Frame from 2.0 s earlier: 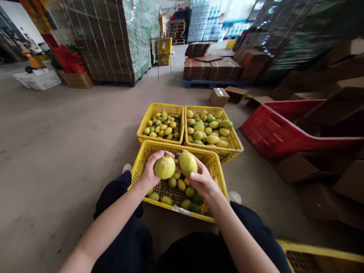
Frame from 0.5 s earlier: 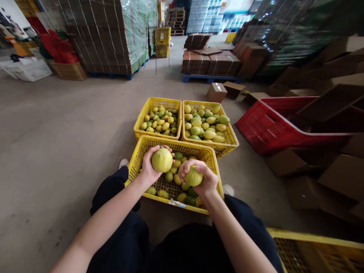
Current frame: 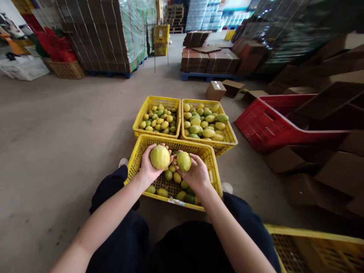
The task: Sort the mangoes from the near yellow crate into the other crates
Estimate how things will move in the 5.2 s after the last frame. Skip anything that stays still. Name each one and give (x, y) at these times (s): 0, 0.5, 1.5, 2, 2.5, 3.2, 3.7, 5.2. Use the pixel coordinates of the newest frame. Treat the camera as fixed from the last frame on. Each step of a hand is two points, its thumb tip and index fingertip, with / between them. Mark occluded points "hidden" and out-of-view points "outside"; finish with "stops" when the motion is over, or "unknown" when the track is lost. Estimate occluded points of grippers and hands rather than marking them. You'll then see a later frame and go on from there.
large round yellow-green mango: (160, 157) (170, 165) (177, 170) (188, 159) (188, 159) (195, 168) (203, 162) hidden
small yellow-green mango: (184, 161) (179, 154) (164, 153) (170, 151) (166, 159) (171, 160) (174, 169) hidden
left hand: (157, 145)/(161, 145) (165, 153)/(172, 149) (161, 143)/(164, 140) (171, 148)/(165, 148) (168, 146)/(173, 149) (167, 152)/(174, 149) (180, 161)/(182, 163) (157, 165)/(153, 161)
right hand: (188, 153)/(181, 152) (175, 157)/(177, 145) (168, 176)/(172, 157) (184, 155)/(183, 150) (191, 153)/(192, 152) (203, 155)/(190, 155) (209, 153)/(201, 150) unknown

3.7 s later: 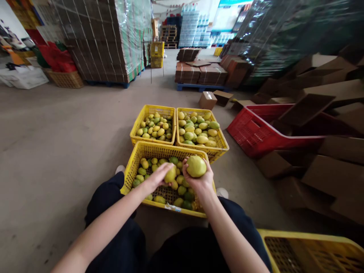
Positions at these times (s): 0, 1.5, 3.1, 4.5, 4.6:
left hand: (175, 166)/(177, 168) (154, 171)/(150, 167) (148, 184)/(146, 181) (160, 176)/(158, 174) (161, 172)/(159, 171)

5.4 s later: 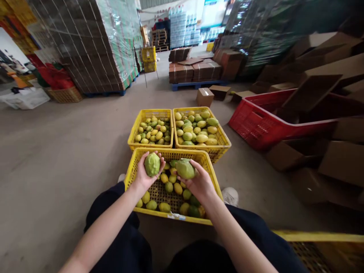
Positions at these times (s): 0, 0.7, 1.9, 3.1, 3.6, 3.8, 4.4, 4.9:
large green mango: (185, 169) (166, 174) (178, 163) (181, 171) (179, 169) (180, 166) (176, 173) (175, 167)
bumpy light green mango: (152, 164) (156, 159) (154, 159) (156, 166) (159, 169) (155, 166) (151, 168) (154, 162)
left hand: (150, 153)/(155, 152) (152, 153)/(152, 152) (147, 156)/(156, 150) (168, 176)/(162, 160) (168, 179)/(165, 159) (150, 158)/(160, 153) (146, 158)/(153, 151) (148, 159)/(155, 153)
right hand: (188, 161)/(184, 161) (163, 166)/(165, 164) (187, 158)/(178, 151) (189, 154)/(179, 158) (187, 159)/(180, 158) (185, 156)/(178, 155) (181, 161)/(178, 160) (181, 162)/(176, 157)

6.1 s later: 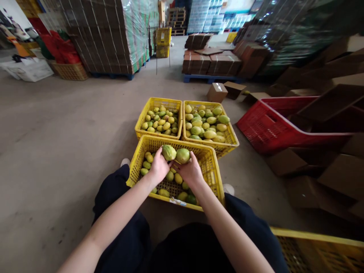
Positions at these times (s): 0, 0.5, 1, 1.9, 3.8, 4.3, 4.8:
large green mango: (183, 155) (191, 150) (188, 158) (161, 110) stops
bumpy light green mango: (169, 152) (174, 152) (169, 149) (143, 145) hidden hidden hidden
left hand: (162, 148)/(167, 146) (178, 156)/(171, 146) (165, 142)/(167, 135) (140, 138)/(143, 136) (155, 180)/(154, 177) unknown
right hand: (188, 151)/(181, 151) (185, 158)/(197, 144) (188, 151)/(186, 147) (171, 127)/(167, 126) (205, 157)/(206, 154) (232, 152)/(233, 152) (218, 159)/(217, 158)

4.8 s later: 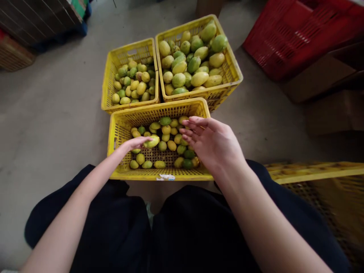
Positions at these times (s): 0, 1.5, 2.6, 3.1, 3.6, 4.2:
long yellow-green mango: (151, 141) (195, 143) (193, 147) (194, 148) (195, 147) (203, 148)
left hand: (152, 139)/(154, 141) (162, 157)/(158, 156) (141, 143)/(140, 146) (141, 135)/(136, 129) (172, 127)/(172, 122) (166, 133)/(165, 129)
right hand: (194, 121)/(192, 119) (202, 132)/(199, 131) (198, 137)/(196, 133) (199, 137)/(197, 136) (201, 137)/(199, 137) (205, 138)/(201, 137)

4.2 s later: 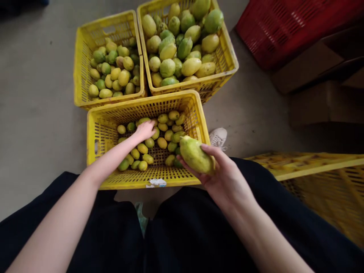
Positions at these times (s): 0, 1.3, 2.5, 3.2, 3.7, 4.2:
long yellow-green mango: (197, 155) (191, 157) (102, 149) (128, 141) (125, 158) (123, 147)
oval yellow mango: hidden hidden (75, 148) (91, 148) (92, 158) (99, 144)
right hand: (199, 144)/(195, 142) (194, 146)/(186, 150) (69, 178)/(84, 95) (110, 157)/(130, 105) (117, 125)/(108, 124) (120, 137)/(127, 122)

